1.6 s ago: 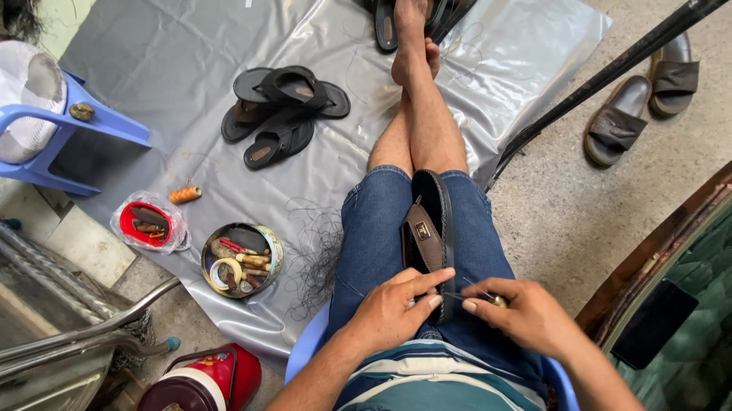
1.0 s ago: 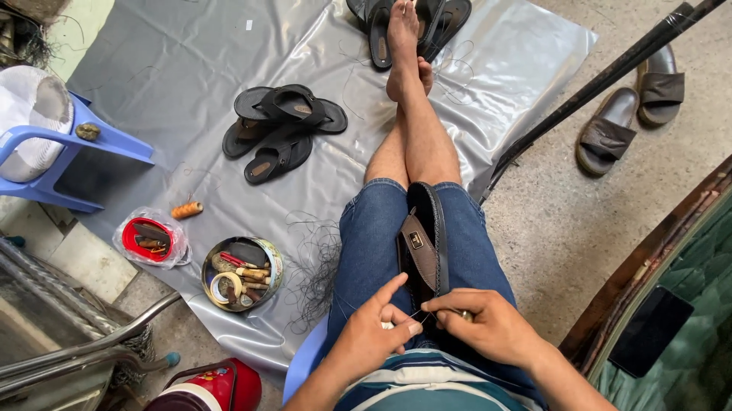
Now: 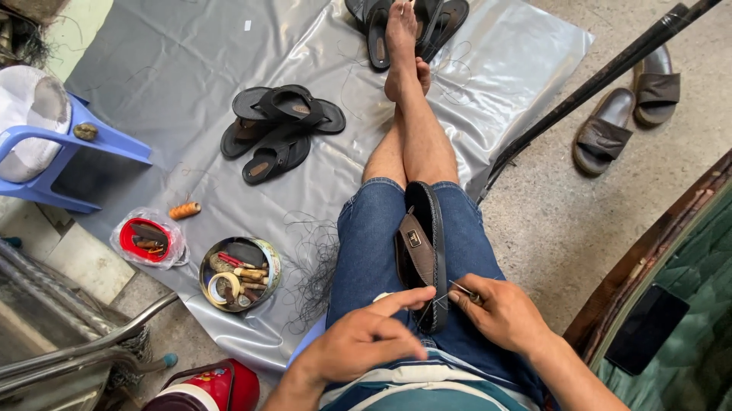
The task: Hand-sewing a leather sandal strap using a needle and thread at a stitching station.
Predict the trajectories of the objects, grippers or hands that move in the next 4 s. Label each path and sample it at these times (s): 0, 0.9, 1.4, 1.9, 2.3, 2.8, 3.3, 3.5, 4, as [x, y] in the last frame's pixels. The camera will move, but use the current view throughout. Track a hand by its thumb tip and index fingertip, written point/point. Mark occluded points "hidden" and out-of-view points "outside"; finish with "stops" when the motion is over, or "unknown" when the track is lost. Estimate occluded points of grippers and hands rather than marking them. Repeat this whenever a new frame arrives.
wooden-handled stitching awl: [470, 296] [475, 306] [460, 294] hidden hidden hidden hidden hidden [486, 296]
thin sewing thread: [439, 300] [398, 291] [378, 286] hidden hidden hidden hidden hidden [456, 298]
left hand: [415, 347]/[423, 358] [446, 316]/[447, 307] [272, 259]/[279, 233] [438, 306]/[436, 302] [443, 304]/[442, 298] [443, 306]/[443, 300] [418, 307]/[421, 310] [433, 307]/[443, 301] [433, 299]/[450, 285]
right hand: [452, 296]/[456, 298] [445, 311]/[444, 312] [470, 309]/[448, 289] [467, 310]/[446, 289] [464, 304]/[450, 294] [460, 302]/[450, 291] [456, 311]/[444, 298] [457, 312]/[447, 299] [504, 315]/[474, 293]

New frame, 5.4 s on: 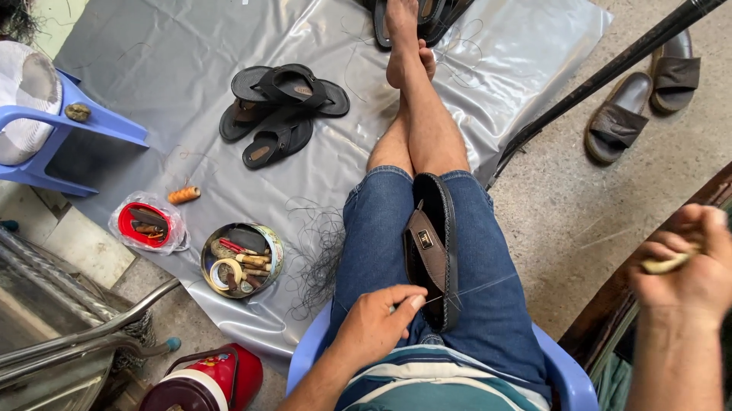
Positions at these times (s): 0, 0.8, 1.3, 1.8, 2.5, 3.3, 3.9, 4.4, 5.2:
wooden-handled stitching awl: [670, 261] [488, 290] [488, 293] [499, 273] [463, 295] hidden hidden hidden hidden
thin sewing thread: [480, 287] [455, 295] [456, 295] [420, 296] [433, 298] hidden hidden hidden hidden
left hand: [419, 301]/[428, 296] [405, 352]/[418, 366] [435, 305]/[445, 295] [385, 285]/[395, 294] [433, 306]/[432, 289] [453, 305]/[454, 299] [456, 302]/[453, 296] [458, 301]/[456, 296] [446, 309]/[449, 305]
right hand: [710, 206]/[702, 214] [467, 291]/[461, 289] [467, 295]/[463, 293] [483, 271]/[466, 264] [481, 308]/[457, 294] [488, 310]/[462, 289] [482, 301]/[459, 286] [476, 298]/[463, 286] [470, 308]/[457, 292]

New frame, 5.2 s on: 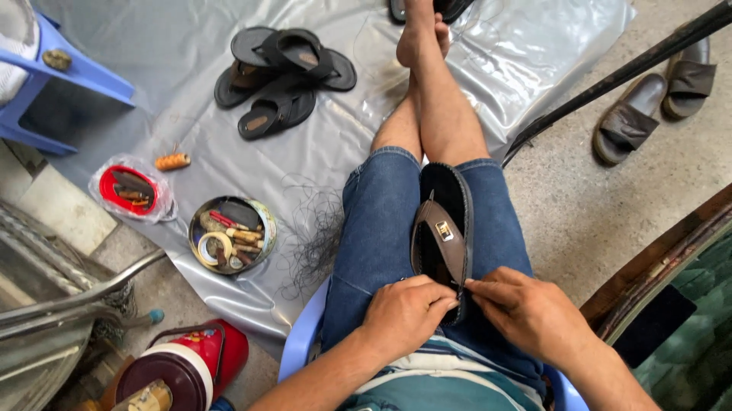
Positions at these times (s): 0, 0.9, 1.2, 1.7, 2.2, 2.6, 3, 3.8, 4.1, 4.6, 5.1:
wooden-handled stitching awl: hidden hidden hidden [504, 286] [509, 294] [498, 293] [477, 293] [642, 261] [495, 286] [499, 296] [508, 288]
thin sewing thread: hidden hidden hidden [477, 285] [467, 290] hidden hidden [491, 279] [459, 290] [459, 290] [449, 287]
left hand: [454, 300]/[456, 296] [443, 288]/[430, 279] [445, 288]/[465, 264] [452, 281]/[463, 261] [453, 298]/[463, 264] [456, 285]/[461, 265] [433, 312]/[429, 264] [428, 303]/[434, 289] [435, 315]/[434, 323] [460, 308]/[461, 287] [417, 293]/[428, 289]
right hand: [478, 300]/[465, 283] [473, 298]/[461, 282] [485, 309]/[464, 280] [526, 312]/[496, 281] [481, 291]/[475, 291] [472, 288]/[486, 311] [459, 292]/[442, 289] [620, 243]/[623, 216] [474, 281]/[472, 276] [473, 293]/[467, 292] [479, 288]/[475, 289]

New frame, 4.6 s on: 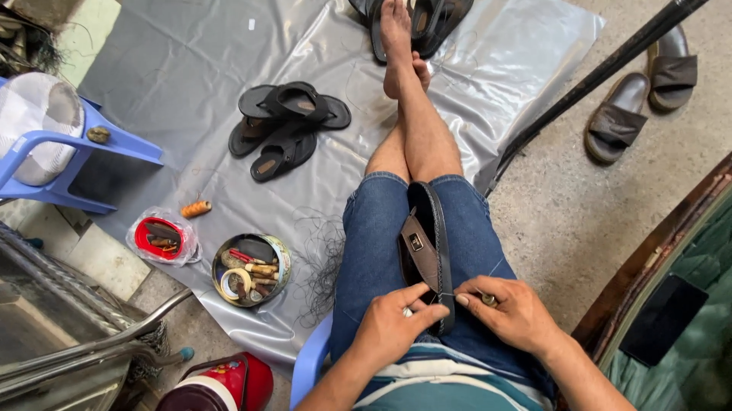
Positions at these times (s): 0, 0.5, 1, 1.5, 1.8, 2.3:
black flip-flop with brown leather strap: [427, 255] [430, 255] [428, 257] [454, 265] [454, 257] [448, 258]
wooden-handled stitching awl: [486, 298] [495, 290] [507, 278] [520, 266] [521, 270] [517, 272]
thin sewing thread: [446, 296] [436, 294] [410, 294] hidden hidden hidden
left hand: [445, 311]/[446, 293] [402, 300]/[415, 297] [401, 309]/[391, 268] [459, 355]/[420, 263] [447, 345]/[421, 271] [433, 337]/[415, 270]
right hand: [460, 297]/[457, 298] [467, 293]/[465, 294] [413, 273]/[437, 216] [489, 264]/[495, 250] [489, 269]/[490, 248] [482, 274]/[487, 251]

